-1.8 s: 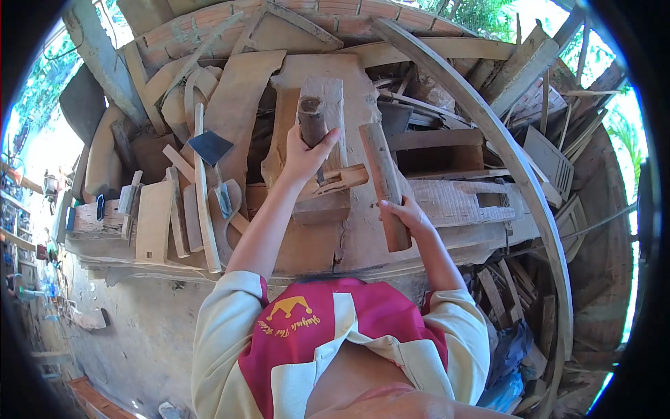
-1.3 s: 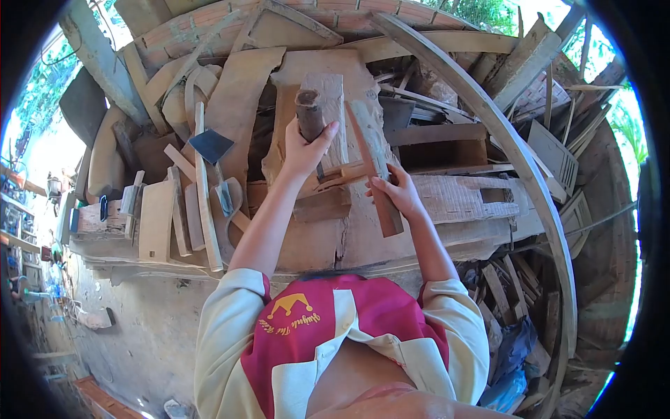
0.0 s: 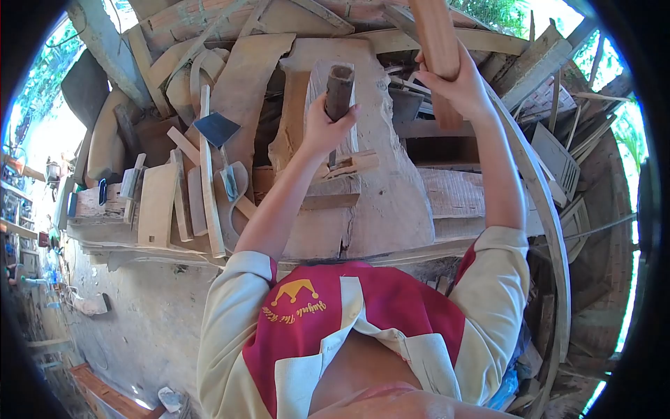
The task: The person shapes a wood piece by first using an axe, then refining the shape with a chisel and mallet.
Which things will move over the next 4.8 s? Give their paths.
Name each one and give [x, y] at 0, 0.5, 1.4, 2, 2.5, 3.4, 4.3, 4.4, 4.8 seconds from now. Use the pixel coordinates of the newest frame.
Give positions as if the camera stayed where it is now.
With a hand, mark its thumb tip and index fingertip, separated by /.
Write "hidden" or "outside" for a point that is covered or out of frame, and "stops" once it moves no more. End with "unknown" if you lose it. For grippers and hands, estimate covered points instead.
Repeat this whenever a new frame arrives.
chisel with dark wooden handle: [336, 113] [334, 111] [340, 110] [353, 117] [347, 118] [352, 118] [337, 110] [337, 109] [348, 108]
reddish wooden bar mallet: [438, 44] [370, 55] [377, 64] [382, 65] [411, 154] [393, 178] stops
left hand: [358, 109]/[344, 112] [356, 106]/[344, 108] [360, 106]/[348, 107] [371, 115]/[358, 113] [366, 115]/[357, 113] [366, 116]/[359, 100] [340, 180]/[322, 161] [340, 180]/[322, 158] [340, 178]/[324, 155]
right hand: [418, 76]/[425, 37] [438, 94]/[417, 47] [452, 94]/[422, 44] [451, 103]/[430, 59] [419, 181]/[423, 156] [338, 96]/[334, 73] [317, 69]/[324, 77] [318, 67]/[326, 76] [342, 61]/[346, 74]

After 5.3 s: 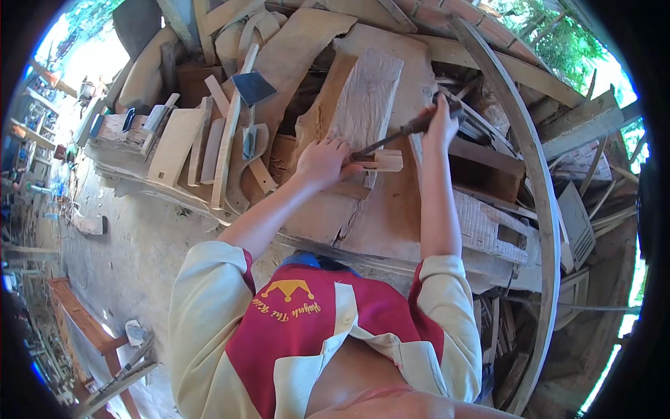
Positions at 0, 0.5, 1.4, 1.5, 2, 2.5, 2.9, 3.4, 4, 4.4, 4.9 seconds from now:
chisel with dark wooden handle: [408, 128] [408, 152] [292, 137] [274, 133] [216, 147] [209, 141] stops
short wood piece with carved slot: [359, 161] [339, 165] [199, 141] [197, 142] stops
long pale wooden strip: [229, 128] [229, 128] [229, 128] [229, 128] [229, 128] [229, 128] [229, 128] [229, 128] [227, 123] [216, 126] [212, 125]
small metal hacksaw: [250, 135] [250, 135] [250, 135] [250, 135] [250, 135] [250, 135] [250, 135] [250, 135] [246, 126] [240, 147] [249, 166]
left hand: [358, 170]/[346, 144] [342, 176]/[319, 150] [198, 136]/[181, 139] [196, 147]/[185, 149] [153, 184]/[160, 188] [160, 179]/[170, 182] [161, 179]/[173, 183] [170, 186]/[181, 202] [222, 193]/[214, 198] [206, 186]/[211, 193] [206, 174]/[209, 183]
right hand: [442, 97]/[440, 103] [459, 140]/[448, 134] [334, 113]/[329, 113] [309, 106]/[308, 109] [214, 103]/[221, 109] [216, 110]/[233, 101] [238, 101]/[253, 89] [245, 105]/[254, 94] [244, 140]/[262, 116] [235, 165]/[253, 153] [254, 207]/[259, 208]

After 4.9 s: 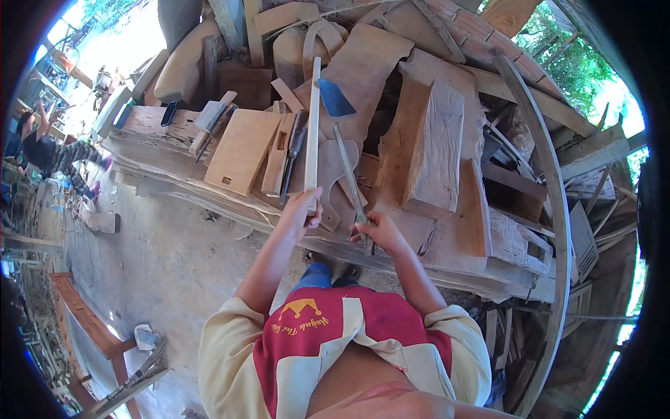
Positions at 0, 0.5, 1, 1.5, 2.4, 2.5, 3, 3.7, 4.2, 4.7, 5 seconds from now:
long pale wooden strip: [313, 136] [278, 115] [335, 133] [424, 180] [372, 155] [375, 155] [390, 155] stops
small metal hacksaw: [351, 183] [361, 182] [452, 181] [493, 215] [489, 195] [490, 197] [486, 176] [482, 181] [486, 180] [497, 197] [503, 203]
left hand: [317, 189]/[316, 198] [300, 199]/[296, 206] [310, 246]/[304, 243] [351, 238]/[337, 223] [276, 152]/[274, 133] [296, 140]/[298, 118] [475, 213]/[472, 213] [465, 229]/[470, 220] [474, 229]/[478, 220] [491, 232]/[494, 221] [495, 239]/[497, 229]
right hand: [357, 225]/[357, 226] [376, 239]/[376, 238] [443, 239]/[440, 245] [482, 263]/[476, 263] [484, 245]/[503, 235] [482, 244]/[502, 234] [466, 240]/[489, 229] [456, 233]/[478, 218] [483, 251]/[496, 243] [480, 264]/[480, 255] [483, 273]/[491, 259]

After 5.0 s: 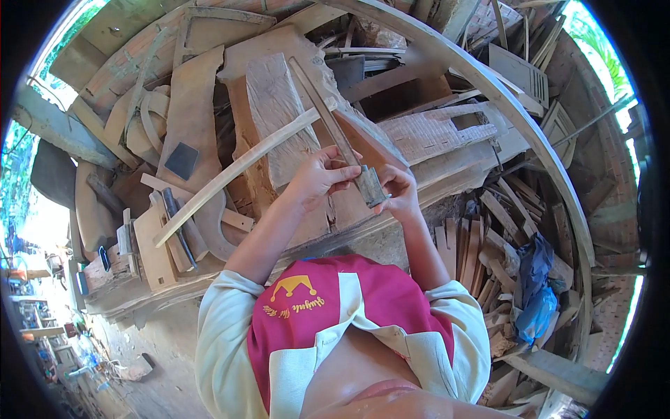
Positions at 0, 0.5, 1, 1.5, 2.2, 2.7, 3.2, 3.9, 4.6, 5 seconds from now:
long pale wooden strip: [239, 166] [239, 166] [239, 166] [239, 166] [227, 174] [234, 175] [238, 178] [239, 183] [239, 171] [243, 174]
small metal hacksaw: [334, 129] [330, 120] [338, 117] [362, 111] [349, 128] [332, 111] [324, 109] [327, 117] [327, 109] [324, 105]
left hand: [356, 168]/[357, 155] [356, 177]/[357, 163] [356, 182]/[357, 174] [328, 149]/[319, 135] [258, 160]/[239, 167] [281, 147]/[262, 138] [314, 131]/[305, 121] [317, 133]/[311, 126] [317, 127]/[307, 118] [316, 123]/[307, 112]
right hand: [375, 210]/[378, 186] [368, 211]/[373, 177] [361, 187]/[348, 176] [371, 165]/[364, 173] [365, 168]/[377, 177] [347, 145]/[353, 152] [343, 148]/[348, 151] [351, 153]/[357, 157] [351, 149]/[351, 154] [346, 148]/[348, 150]

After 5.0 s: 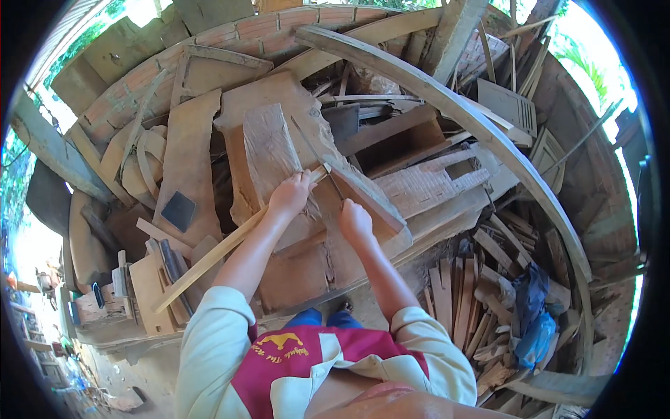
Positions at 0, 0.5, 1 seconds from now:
small metal hacksaw: [322, 164] [344, 207] [322, 163]
right hand: [344, 209]/[346, 211] [364, 250]/[369, 254] [341, 207]/[343, 209]

